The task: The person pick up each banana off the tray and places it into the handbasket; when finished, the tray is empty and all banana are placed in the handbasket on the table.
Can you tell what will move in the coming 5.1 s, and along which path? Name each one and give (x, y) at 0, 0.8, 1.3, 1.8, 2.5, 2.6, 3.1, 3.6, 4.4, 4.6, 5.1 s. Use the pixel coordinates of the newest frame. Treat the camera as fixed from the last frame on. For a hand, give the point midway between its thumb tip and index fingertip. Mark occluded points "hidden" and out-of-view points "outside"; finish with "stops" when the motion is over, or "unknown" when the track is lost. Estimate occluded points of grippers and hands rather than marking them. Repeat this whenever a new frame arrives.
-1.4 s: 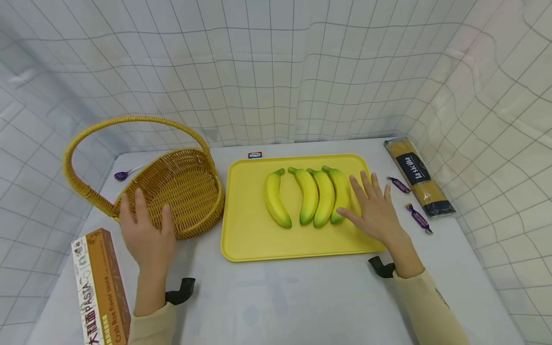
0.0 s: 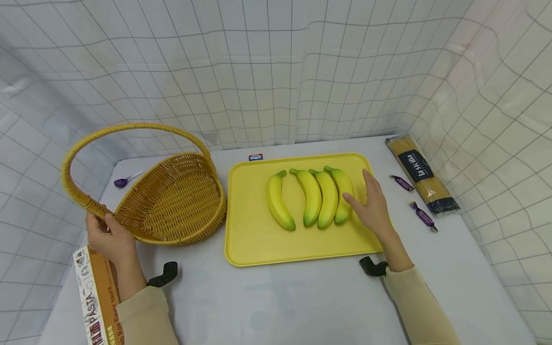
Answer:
yellow banana with green tips: (345, 193) (345, 193) (345, 193) (346, 193) (353, 187) (349, 185) (302, 176) (230, 182) (180, 182) stops
right hand: (346, 181) (339, 188) (338, 191) (340, 191) (347, 187) (344, 186) (298, 178) (229, 182) (180, 183) stops

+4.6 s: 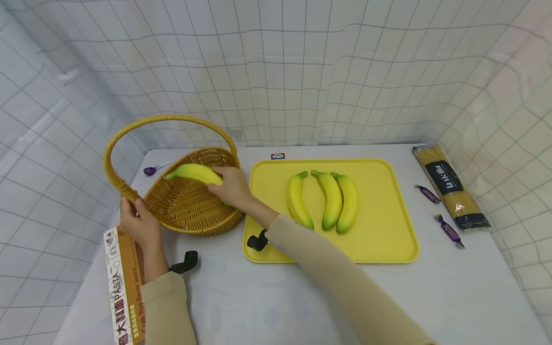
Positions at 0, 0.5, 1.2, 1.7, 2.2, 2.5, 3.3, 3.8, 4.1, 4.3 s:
yellow banana with green tips: (204, 174) (205, 178) (208, 181) (207, 182) (208, 182) (213, 184) stops
right hand: (203, 175) (203, 177) (205, 178) (205, 179) (198, 178) (202, 183) (288, 190) (340, 185) (347, 186) (347, 187)

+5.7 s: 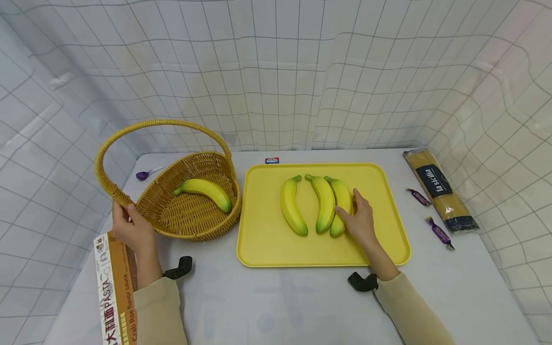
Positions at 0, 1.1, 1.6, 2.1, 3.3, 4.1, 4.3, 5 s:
yellow banana with green tips: (343, 201) (347, 200) (346, 195) (310, 188) (194, 185) (190, 194) (192, 196) (197, 192)
right hand: (338, 198) (342, 199) (340, 194) (305, 187) (191, 185) (188, 194) (189, 195) (196, 189)

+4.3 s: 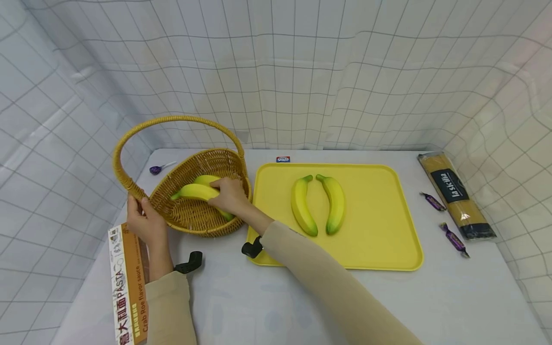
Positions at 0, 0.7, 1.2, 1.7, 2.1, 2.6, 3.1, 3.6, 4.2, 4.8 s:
right hand: (201, 191) (207, 186) (207, 186) (202, 181) (200, 186) (227, 198) (277, 195) (318, 187) (331, 186) (329, 192)

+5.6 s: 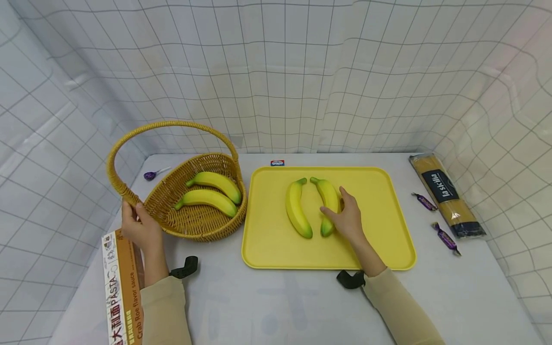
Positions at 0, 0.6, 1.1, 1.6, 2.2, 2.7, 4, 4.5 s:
yellow banana with green tips: (330, 201) (330, 202) (332, 202) (327, 194) (279, 189) (223, 184) (197, 200) (198, 204)
right hand: (323, 197) (323, 200) (326, 200) (320, 194) (272, 188) (220, 183) (191, 200) (193, 203)

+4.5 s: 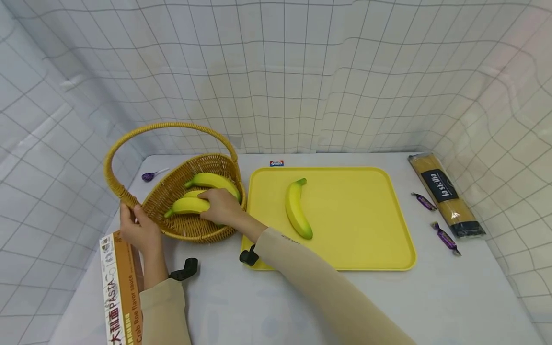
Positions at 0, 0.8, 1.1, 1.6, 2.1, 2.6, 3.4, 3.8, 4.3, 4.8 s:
right hand: (191, 204) (194, 202) (194, 203) (192, 205) (193, 205) (189, 199) (240, 206) (277, 198) (292, 199) (293, 203)

